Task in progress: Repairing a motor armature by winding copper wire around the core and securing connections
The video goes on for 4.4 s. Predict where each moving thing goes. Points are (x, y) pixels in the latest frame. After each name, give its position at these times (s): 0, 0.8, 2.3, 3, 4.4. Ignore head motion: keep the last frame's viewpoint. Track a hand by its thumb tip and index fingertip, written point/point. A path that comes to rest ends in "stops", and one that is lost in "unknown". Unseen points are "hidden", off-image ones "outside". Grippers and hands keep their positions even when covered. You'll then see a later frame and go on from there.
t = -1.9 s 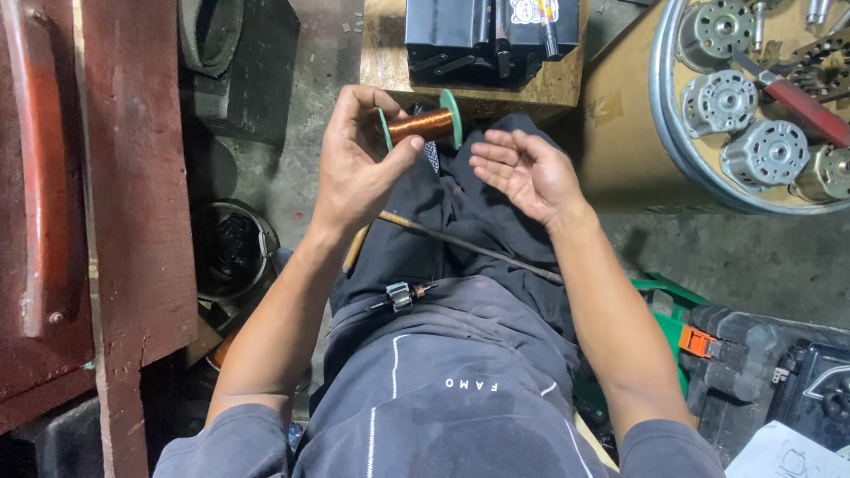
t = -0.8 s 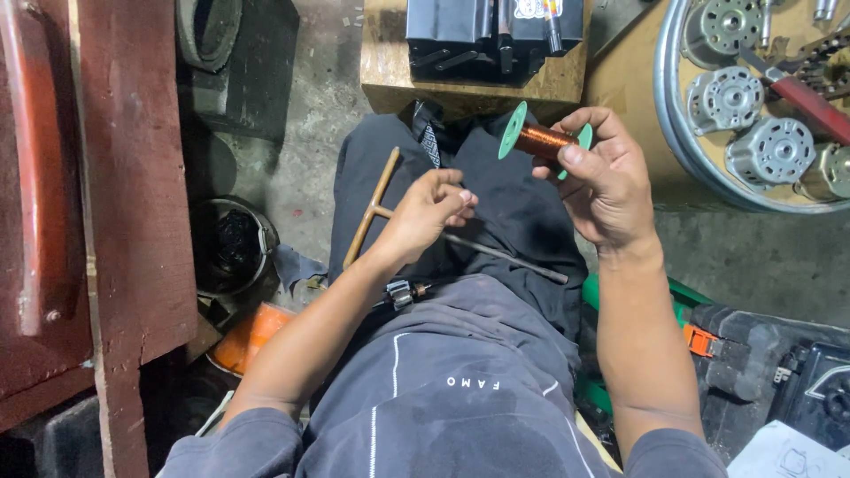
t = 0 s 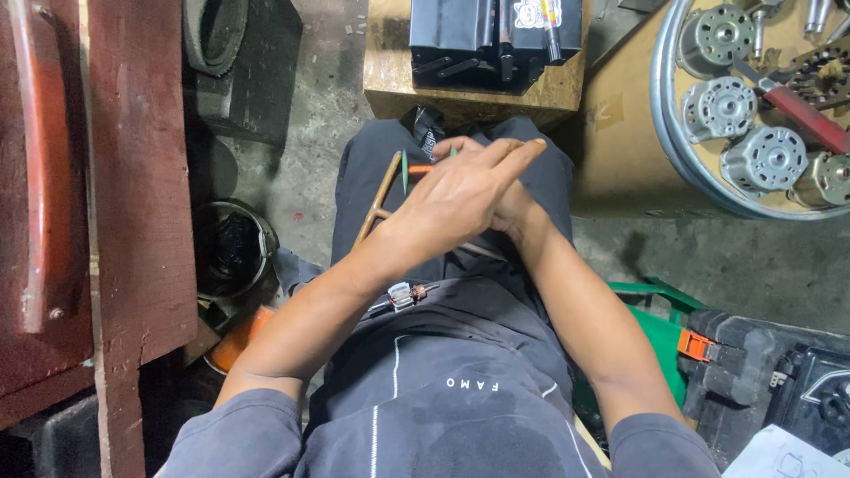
green spool of copper wire: (422, 170) (428, 153) (442, 125) (454, 210) (528, 197)
left hand: (504, 181)/(536, 150) (431, 165)/(411, 132) (449, 133)/(431, 104) (453, 209)/(462, 159) (408, 307)/(415, 277)
right hand: (462, 171)/(458, 145) (482, 126)/(454, 134) (502, 183)/(484, 169) (490, 206)/(477, 197) (537, 215)/(540, 186)

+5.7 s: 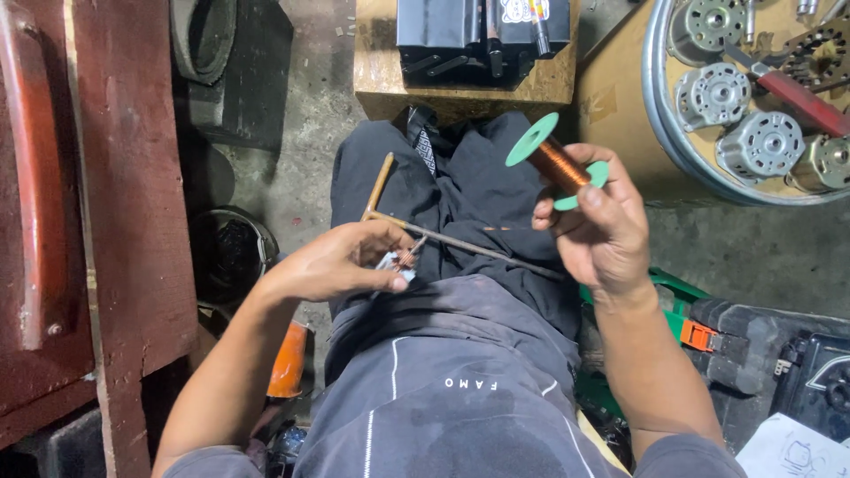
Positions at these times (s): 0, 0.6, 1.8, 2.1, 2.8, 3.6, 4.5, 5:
green spool of copper wire: (558, 163) (653, 153) (687, 81) (698, 73) (705, 78) (748, 76) (797, 85) (814, 117)
small motor armature: (400, 262) (456, 246) (442, 237) (441, 234) (449, 237) (449, 231) (435, 231) (449, 232)
left hand: (410, 289)/(418, 255) (441, 238)/(464, 221) (464, 262)/(438, 203) (463, 255)/(440, 202) (465, 265)/(454, 226) (456, 252)/(434, 200) (458, 254)/(437, 217) (441, 239)/(451, 215)
right hand: (588, 189)/(573, 147) (694, 191)/(679, 140) (727, 129)/(724, 72) (741, 126)/(733, 65) (749, 134)/(741, 66) (806, 134)/(784, 64) (835, 128)/(806, 80) (848, 162)/(817, 115)

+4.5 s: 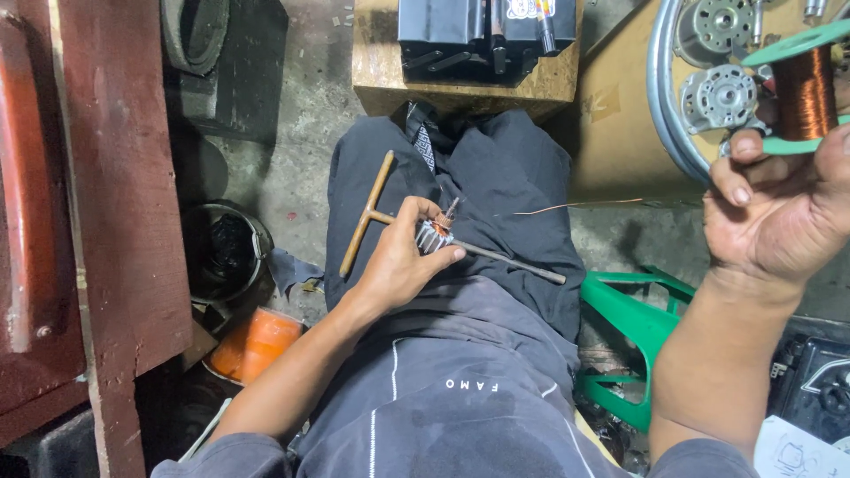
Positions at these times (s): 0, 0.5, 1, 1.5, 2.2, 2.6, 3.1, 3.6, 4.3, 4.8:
green spool of copper wire: (805, 93) (820, 125) (839, 117) (837, 111) (819, 137) (641, 241) (590, 280) (588, 276) (543, 266) (512, 243)
small motor armature: (436, 232) (449, 233) (453, 241) (458, 249) (452, 244) (435, 247) (431, 255) (431, 235) (434, 245) (418, 240)
left hand: (458, 256)/(437, 218) (441, 240)/(452, 216) (454, 258)/(459, 218) (450, 260)/(468, 229) (444, 237)/(462, 224) (429, 244)/(441, 229) (434, 248)/(440, 237) (435, 224)/(440, 215) (435, 230)/(442, 223) (416, 225)/(424, 217)
right hand: (843, 138)/(814, 88) outside/(823, 123) outside/(845, 169) outside/(841, 131) outside/(826, 130) (667, 261)/(651, 230) (609, 282)/(599, 270) (609, 280)/(595, 267) (565, 267)/(547, 253) (531, 253)/(548, 221)

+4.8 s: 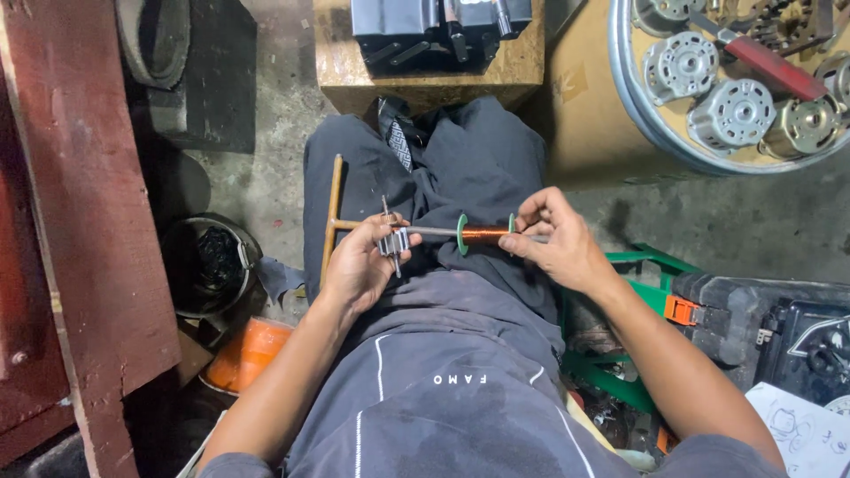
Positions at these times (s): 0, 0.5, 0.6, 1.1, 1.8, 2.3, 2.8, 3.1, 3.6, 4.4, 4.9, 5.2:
green spool of copper wire: (486, 235) (449, 234) (438, 235) (426, 231) (419, 228) (416, 212) (435, 231) stops
small motor armature: (393, 240) (392, 241) (391, 241) (380, 239) (375, 239) (378, 231) (403, 238) (384, 252) (386, 217) (410, 221) stops
T-handle socket wrench: (428, 231) (420, 231) (420, 232) (418, 229) (415, 228) (414, 214) (419, 227) (331, 229) stops
left hand: (388, 225)/(397, 217) (387, 226)/(397, 217) (386, 229)/(395, 218) (371, 223)/(383, 212) (365, 224)/(379, 213) (365, 216)/(377, 206) (400, 224)/(405, 215) (381, 237)/(388, 228) (372, 210)/(383, 174) (414, 219)/(418, 185) (426, 248)/(408, 185) (434, 253)/(413, 189)
right hand: (507, 243)/(522, 210) (498, 259)/(486, 229) (485, 256)/(474, 228) (517, 252)/(513, 206) (500, 192)/(487, 188) (460, 251)/(451, 243) (458, 273)/(452, 251) (466, 281)/(466, 243) (459, 285)/(441, 269) (436, 220)/(420, 213) (442, 227)/(433, 217) (439, 223)/(435, 214)

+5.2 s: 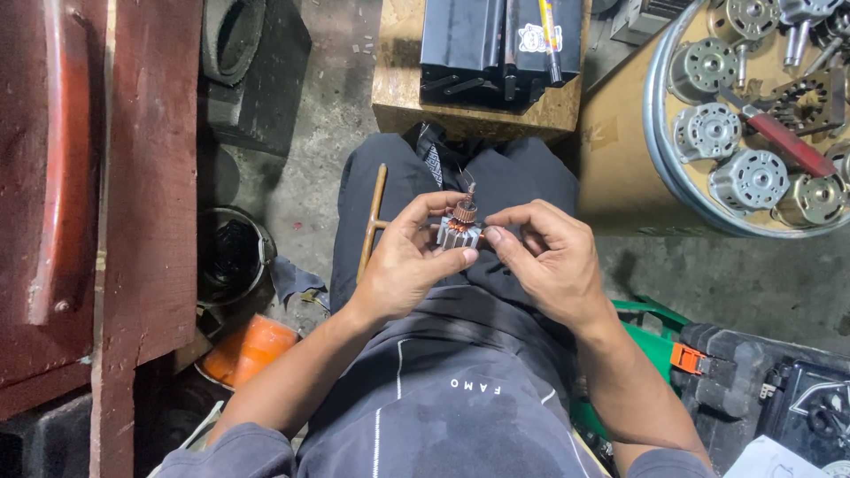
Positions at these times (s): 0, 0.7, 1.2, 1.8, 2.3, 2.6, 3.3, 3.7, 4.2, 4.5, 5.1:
left hand: (480, 259)/(467, 198) (475, 257)/(477, 201) (467, 262)/(467, 202) (467, 260)/(467, 202) (443, 254)/(468, 207) (439, 251)/(470, 210) (435, 248)/(467, 207) (436, 235)/(469, 193) (441, 213)/(470, 200) (442, 211)/(464, 206) (449, 209)/(450, 223)
right hand: (491, 232)/(488, 223) (504, 226)/(510, 225) (506, 223)/(502, 218) (502, 219)/(499, 218) (494, 229)/(492, 222) (490, 234)/(488, 230) (494, 237)/(492, 233) (494, 238)/(483, 231) (491, 242)/(481, 229) (490, 242)/(483, 229) (486, 230)/(471, 231)

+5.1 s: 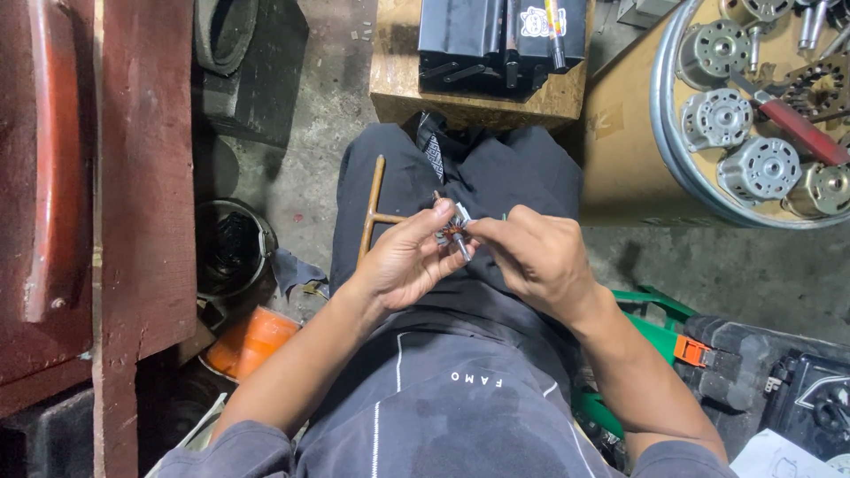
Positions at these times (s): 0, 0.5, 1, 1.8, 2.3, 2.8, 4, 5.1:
small motor armature: (453, 226) (457, 232) (458, 237) (465, 240) (469, 250) (469, 235) (471, 244) (465, 241)
left hand: (448, 204)/(449, 218) (456, 211)/(447, 227) (477, 242)/(458, 224) (471, 269)/(469, 217) (468, 282)/(472, 232) (460, 267)/(463, 212) (463, 266)/(472, 216) (447, 256)/(468, 210)
right hand: (485, 226)/(470, 227) (483, 217)/(476, 215) (483, 216)/(478, 216) (486, 230)/(488, 227) (492, 252)/(494, 248) (512, 245)/(511, 233) (501, 231)/(529, 245) (500, 232)/(525, 251)

